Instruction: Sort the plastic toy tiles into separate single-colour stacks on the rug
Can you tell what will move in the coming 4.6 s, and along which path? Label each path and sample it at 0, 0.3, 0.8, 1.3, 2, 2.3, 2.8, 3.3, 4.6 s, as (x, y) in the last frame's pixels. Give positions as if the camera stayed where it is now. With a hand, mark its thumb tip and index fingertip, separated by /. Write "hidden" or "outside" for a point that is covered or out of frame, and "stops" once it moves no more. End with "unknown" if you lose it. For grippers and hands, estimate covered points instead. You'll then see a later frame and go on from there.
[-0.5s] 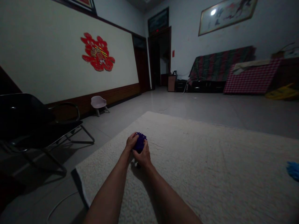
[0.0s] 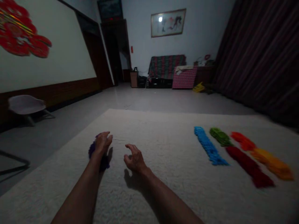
bunch of blue tiles: (208, 146) (208, 146) (207, 146) (210, 153) (142, 148) (116, 144) (111, 149) stops
bunch of green tiles: (221, 137) (221, 137) (221, 137) (221, 137) (221, 137) (221, 137) (221, 137) (221, 137) (216, 151)
bunch of red tiles: (249, 166) (249, 166) (249, 166) (249, 166) (249, 166) (249, 166) (249, 166) (248, 160) (227, 163)
right hand: (127, 156)/(125, 145) (196, 150)/(199, 141) (207, 157)/(218, 148) (207, 158)/(219, 147) (139, 154)/(145, 141) (113, 149)/(121, 138) (141, 156)/(136, 150) (249, 166)/(256, 160) (228, 168)/(237, 157)

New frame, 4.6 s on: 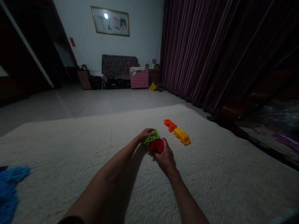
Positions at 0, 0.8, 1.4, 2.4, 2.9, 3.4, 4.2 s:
bunch of green tiles: (151, 139) (62, 150) (51, 157) (51, 157) (51, 157) (51, 157) hidden
bunch of red tiles: (157, 146) (67, 159) (57, 169) stops
left hand: (156, 133)/(156, 131) (63, 149)/(68, 146) (117, 186)/(120, 168) (88, 187)/(91, 184) (61, 171)/(65, 170) (150, 138)/(151, 136) (177, 125)/(176, 123)
right hand: (156, 150)/(161, 139) (57, 168)/(66, 151) (150, 143)/(157, 140) (122, 150)/(125, 146) (83, 158)/(81, 154) (176, 138)/(179, 132) (176, 138)/(184, 128)

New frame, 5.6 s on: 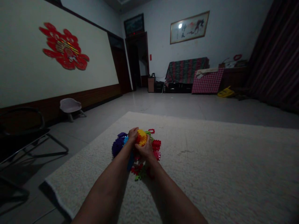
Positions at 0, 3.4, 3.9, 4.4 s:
pile of mixed-colour tiles: hidden (147, 156) (169, 161) (192, 166)
right hand: (137, 144)/(146, 134) (199, 162)/(194, 159) (238, 177)/(232, 173) (240, 177)/(232, 172)

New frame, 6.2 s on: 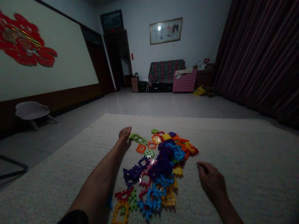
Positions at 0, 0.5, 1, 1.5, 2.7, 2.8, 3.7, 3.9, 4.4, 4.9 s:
pile of mixed-colour tiles: hidden (156, 166) (157, 167) (160, 165) (160, 165) (160, 165) (164, 171) (166, 174) (161, 174) (163, 169)
right hand: (200, 166)/(197, 164) (201, 167)/(197, 164) (175, 179)/(181, 168) (141, 218)/(154, 179) (171, 140)/(170, 137) (173, 136)/(172, 133) (179, 137)/(179, 134) (189, 140)/(189, 138) (168, 137)/(165, 141) (195, 155)/(193, 153)

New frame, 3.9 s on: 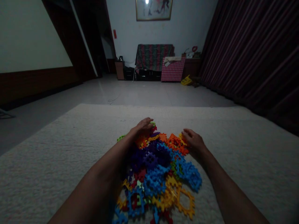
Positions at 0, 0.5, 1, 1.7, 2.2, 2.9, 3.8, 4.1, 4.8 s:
pile of mixed-colour tiles: (156, 169) (151, 173) (154, 169) (146, 165) (143, 154) (146, 159) (144, 161) (143, 163) (141, 157)
left hand: (152, 126)/(154, 123) (146, 131)/(146, 137) (165, 192)/(167, 173) (172, 215)/(174, 203) (147, 168)/(148, 155) (136, 215)/(145, 189) (147, 145)/(151, 144) (144, 140)/(150, 136) (175, 161)/(175, 152)
right hand: (181, 131)/(181, 130) (159, 131)/(156, 134) (192, 151)/(187, 147) (173, 154)/(170, 149) (155, 144)/(153, 140) (168, 206)/(168, 171) (157, 160)/(155, 148) (159, 143)/(156, 137) (183, 152)/(179, 149)

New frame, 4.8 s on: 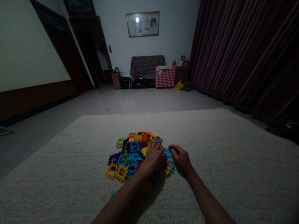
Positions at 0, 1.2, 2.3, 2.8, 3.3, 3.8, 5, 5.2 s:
pile of mixed-colour tiles: (139, 157) (140, 155) (139, 151) (140, 146) (141, 151) stops
left hand: (165, 156)/(166, 149) (140, 187)/(139, 160) (135, 185)/(138, 176) (140, 156)/(143, 151) (170, 161)/(172, 154) (164, 143)/(164, 134) (151, 135)/(154, 132) (153, 136)/(155, 133)
right hand: (172, 149)/(168, 147) (154, 178)/(154, 157) (154, 169)/(156, 151) (149, 154)/(151, 142) (173, 137)/(170, 135) (167, 135)/(167, 136) (159, 138)/(159, 139) (159, 136)/(160, 137)

